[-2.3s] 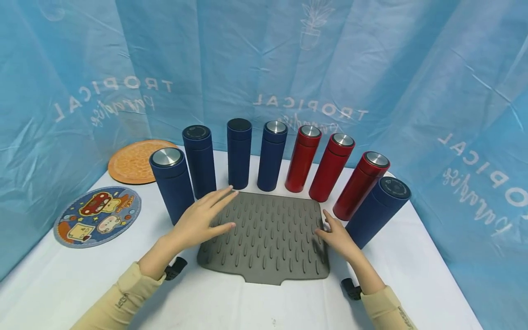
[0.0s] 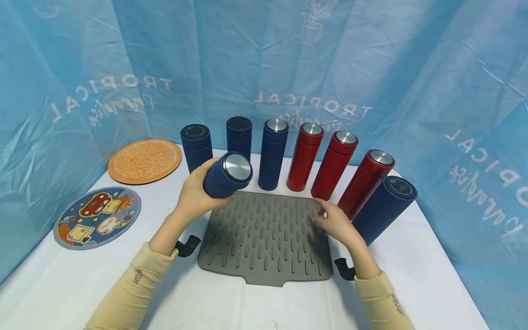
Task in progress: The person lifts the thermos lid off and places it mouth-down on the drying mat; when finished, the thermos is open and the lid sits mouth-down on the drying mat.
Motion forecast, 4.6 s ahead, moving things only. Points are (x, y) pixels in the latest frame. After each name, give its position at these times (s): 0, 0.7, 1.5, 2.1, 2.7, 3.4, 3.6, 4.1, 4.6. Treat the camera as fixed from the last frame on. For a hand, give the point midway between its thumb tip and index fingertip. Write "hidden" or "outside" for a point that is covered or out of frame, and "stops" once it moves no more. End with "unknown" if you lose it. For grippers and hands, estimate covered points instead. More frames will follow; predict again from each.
blue thermos body: (218, 183) (222, 198) (227, 200) stops
blue thermos lid with silver top: (235, 171) (272, 196) (280, 202) stops
left hand: (222, 178) (251, 195) (259, 201) stops
right hand: (306, 209) (283, 185) (272, 190) (271, 192) (270, 195) (269, 200) (269, 197) (275, 194) (275, 197)

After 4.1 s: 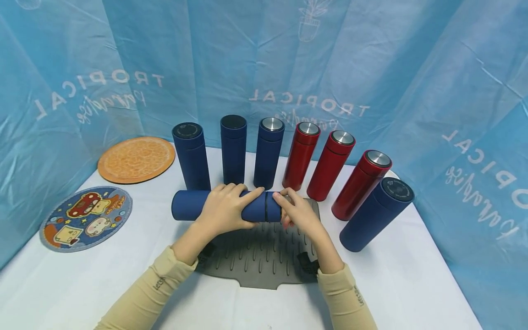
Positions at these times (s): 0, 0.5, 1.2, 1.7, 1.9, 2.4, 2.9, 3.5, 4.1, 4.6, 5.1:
right hand: (270, 195) (270, 198) (268, 199) (271, 197) (270, 199) (270, 200) (268, 206) (273, 196) (269, 204) (274, 193) (273, 198)

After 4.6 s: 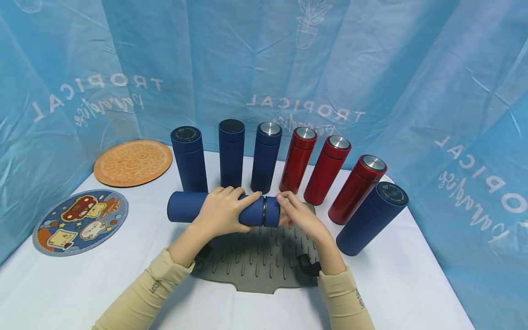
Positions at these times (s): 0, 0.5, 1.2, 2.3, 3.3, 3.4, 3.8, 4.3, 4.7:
blue thermos body: (215, 209) (217, 209) (217, 209) (217, 209) (215, 208) (213, 208) (205, 206) (189, 197) (177, 201)
blue thermos lid with silver top: (272, 212) (274, 212) (273, 212) (275, 212) (283, 206) stops
left hand: (252, 210) (253, 210) (252, 211) (253, 210) (249, 208) (247, 207) (233, 198) (199, 183) (177, 179)

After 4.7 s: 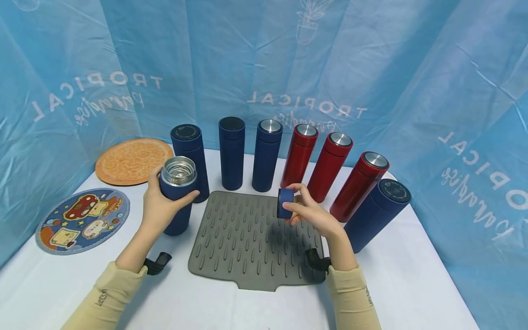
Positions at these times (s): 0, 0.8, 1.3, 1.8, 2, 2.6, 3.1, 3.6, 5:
blue thermos lid with silver top: (285, 204) (285, 204) (283, 204) (265, 197) (257, 195) (235, 197) (223, 200) stops
left hand: (177, 178) (166, 176) stops
right hand: (281, 196) (280, 196) (279, 194) (258, 193) (248, 192) (225, 196) (215, 199) (212, 200) (228, 189)

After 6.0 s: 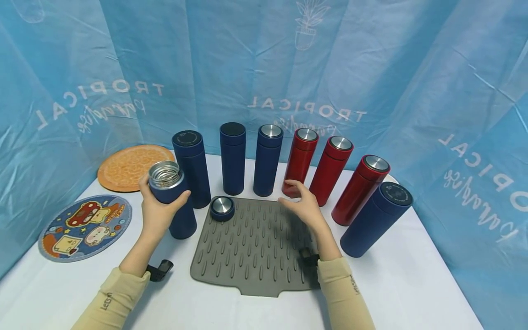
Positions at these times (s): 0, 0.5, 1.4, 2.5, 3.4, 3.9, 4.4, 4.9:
left hand: (168, 181) (167, 181) (166, 180) (214, 179) (205, 162) (189, 155) (187, 154) (192, 149)
right hand: (276, 190) (293, 195) (302, 205) stops

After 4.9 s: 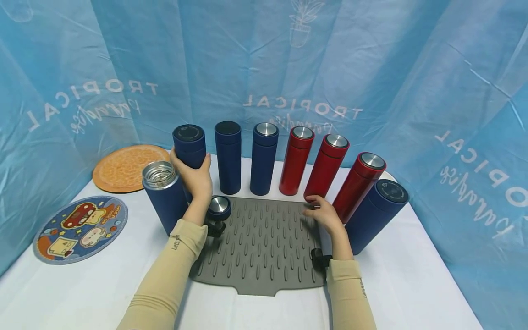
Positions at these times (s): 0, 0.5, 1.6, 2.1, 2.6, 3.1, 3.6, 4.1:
blue thermos body: (194, 171) (203, 157) (236, 188) (236, 194) (237, 197) stops
blue thermos lid with black top: (189, 138) (199, 125) (269, 167) (288, 193) (291, 197) stops
left hand: (187, 148) (201, 139) (252, 175) (266, 191) (271, 199) stops
right hand: (299, 205) (299, 205) (297, 184) (293, 180) (284, 186) (284, 188) (282, 192) (281, 198)

